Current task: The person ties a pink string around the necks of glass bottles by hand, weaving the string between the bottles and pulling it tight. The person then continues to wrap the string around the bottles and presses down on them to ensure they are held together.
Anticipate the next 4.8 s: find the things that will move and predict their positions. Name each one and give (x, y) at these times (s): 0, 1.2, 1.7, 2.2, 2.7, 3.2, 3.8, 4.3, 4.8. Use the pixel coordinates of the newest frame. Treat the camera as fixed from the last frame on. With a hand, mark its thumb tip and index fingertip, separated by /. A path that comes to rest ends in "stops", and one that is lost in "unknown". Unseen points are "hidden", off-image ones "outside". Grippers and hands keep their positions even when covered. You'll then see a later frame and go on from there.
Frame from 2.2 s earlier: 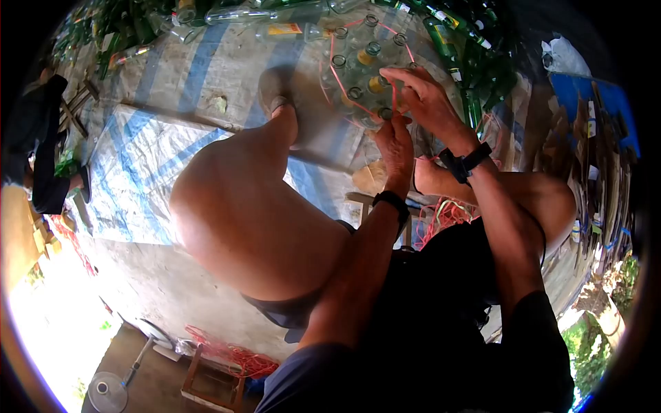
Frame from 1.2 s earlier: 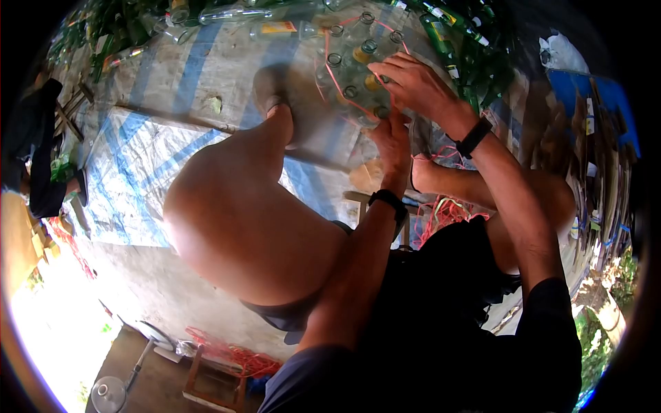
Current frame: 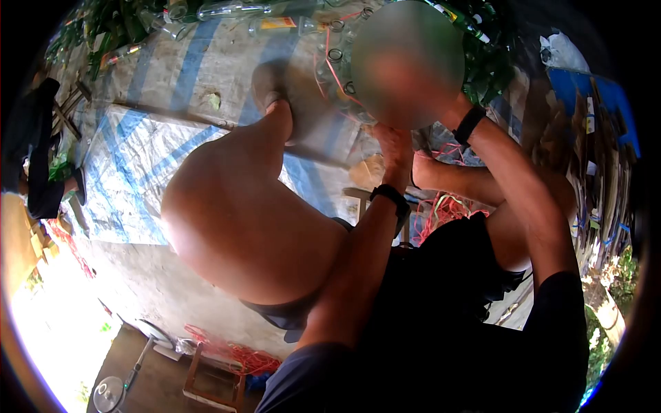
pink string: (362, 106) (369, 110) (379, 116) (390, 110) (383, 95) (386, 93) (383, 93) (381, 98) (383, 98)
left hand: (396, 101)/(408, 116) (387, 117)/(391, 118) (388, 122)/(391, 127) (391, 126)/(391, 129) (383, 107)/(375, 109) (388, 96)/(381, 97) (371, 101)/(362, 106) (373, 104)/(363, 108) (378, 105)/(370, 106)
right hand: (390, 78)/(371, 65) (399, 97)/(377, 65) (397, 99)/(379, 70) (393, 98)/(384, 76) (400, 94)/(386, 78) (391, 106)/(382, 75) (396, 108)/(384, 80) (392, 103)/(375, 72) (393, 97)/(375, 74)

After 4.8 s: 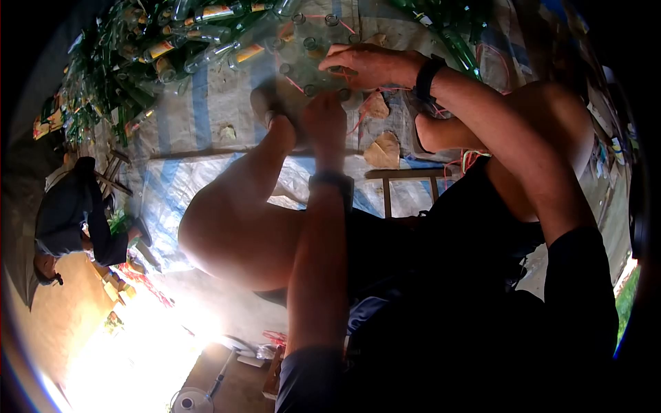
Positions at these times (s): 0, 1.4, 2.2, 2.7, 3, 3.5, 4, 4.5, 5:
left hand: (336, 91)/(334, 95) (334, 87)/(335, 91) (357, 108)/(357, 112) (357, 111)/(360, 115) (358, 111)/(360, 116) (357, 109)/(359, 115) (351, 105)/(349, 109) (346, 82)/(341, 84) (332, 91)/(329, 90)
right hand: (350, 77)/(323, 66) (348, 76)/(324, 66) (358, 79)/(324, 67) (353, 83)/(321, 66) (354, 88)/(320, 66) (351, 89)/(321, 67) (352, 93)/(324, 68) (349, 87)/(325, 68) (350, 94)/(326, 70)

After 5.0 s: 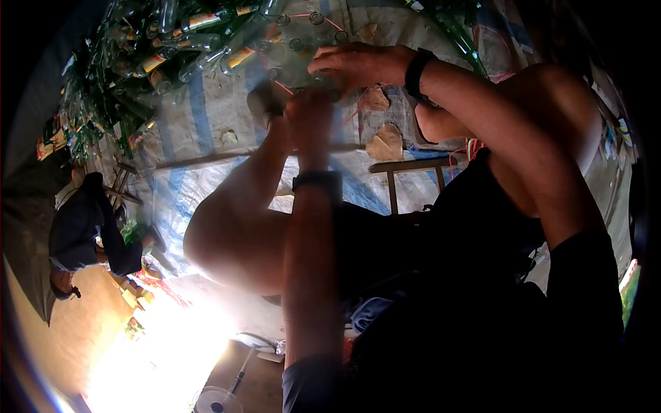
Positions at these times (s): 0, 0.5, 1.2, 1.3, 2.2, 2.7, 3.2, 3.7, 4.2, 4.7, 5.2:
pink string: (330, 91) (336, 85) (337, 84) (339, 85) (338, 81) (327, 90) (321, 94) (318, 96) (318, 94) (322, 90) (323, 85)
left hand: (322, 89)/(320, 88) (321, 95)/(323, 92) (325, 101)/(324, 99) (328, 104)/(327, 101) (330, 101)/(330, 96) (324, 102)/(326, 97) (321, 98)/(325, 97) (319, 95)/(325, 98) (315, 89)/(320, 98) (317, 91)/(322, 96) (318, 95)/(324, 94)
right hand: (341, 91)/(313, 68) (338, 92)/(312, 69) (338, 87)/(311, 67) (344, 84)/(312, 67) (340, 76)/(308, 66) (329, 76)/(311, 84) (333, 85)/(323, 91) (333, 85)/(322, 91) (330, 74)/(316, 74) (326, 58)/(328, 53) (319, 44)/(323, 41)

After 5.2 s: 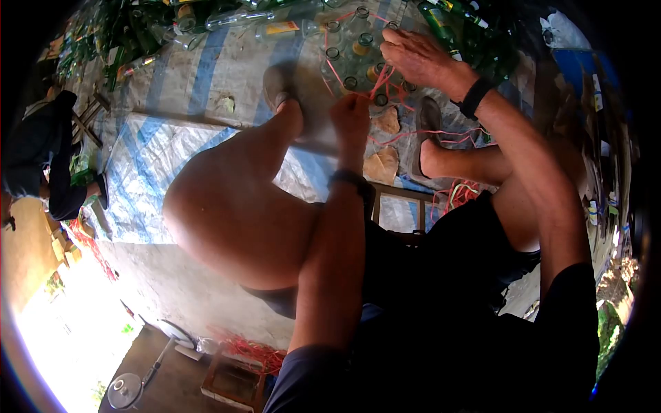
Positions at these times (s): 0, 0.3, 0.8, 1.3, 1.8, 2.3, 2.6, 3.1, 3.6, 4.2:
pink string: (375, 88) (374, 88) (372, 88) (368, 91) (361, 95) (360, 92) (369, 91) (362, 88) (358, 86) (357, 88)
left hand: (364, 94)/(367, 97) (363, 94)/(365, 97) (363, 97)/(365, 99) (356, 96)/(356, 102) (355, 94)/(352, 95) (351, 92)/(346, 93) (362, 81)/(358, 87) (348, 68)/(343, 68) (336, 69)/(337, 70) (324, 76)/(323, 75)
right hand: (392, 51)/(400, 51) (387, 51)/(391, 51) (385, 52)/(384, 56) (385, 69)/(389, 68) (368, 84)/(385, 71) (373, 85)/(384, 68) (377, 82)/(385, 68) (383, 83)/(386, 68) (382, 84)/(386, 73) (381, 77)/(388, 71)

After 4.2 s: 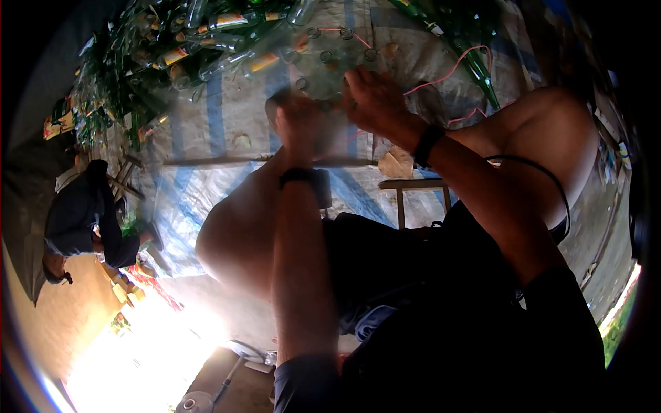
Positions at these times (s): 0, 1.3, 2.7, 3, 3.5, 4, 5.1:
pink string: (337, 103) (321, 101) (324, 99) (327, 94) (333, 92) stops
left hand: (308, 99)/(308, 99) (319, 110)/(318, 103) (319, 91)/(323, 93) (320, 91)/(325, 95) (320, 90)/(327, 95) (319, 90)/(326, 93) (307, 97)/(298, 79)
right hand: (349, 88)/(352, 80) (335, 90)/(326, 94) (330, 86)/(324, 84) (345, 84)/(351, 79) (348, 78)/(364, 71) (360, 65)/(366, 64) (359, 69)/(355, 69)

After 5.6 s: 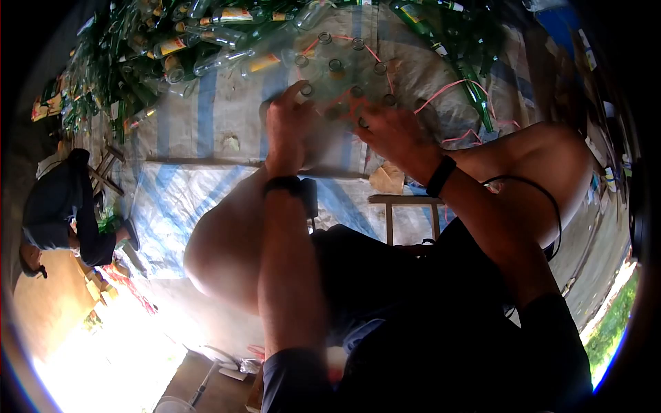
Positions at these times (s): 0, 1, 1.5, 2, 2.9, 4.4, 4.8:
pink string: (346, 105) (375, 103) (382, 104) (385, 109) (384, 117) (379, 115) (375, 114)
left hand: (310, 99)/(308, 82) (353, 131)/(351, 127) (369, 129)/(364, 134) (369, 130)/(365, 135) (381, 128)/(367, 134) (362, 115)/(358, 115) (357, 119)/(351, 119)
right hand: (365, 120)/(360, 112) (410, 104)/(396, 92) (412, 91)/(398, 81) (396, 106)/(398, 98) (399, 105)/(389, 93) (386, 114)/(384, 89) (389, 111)/(385, 91)

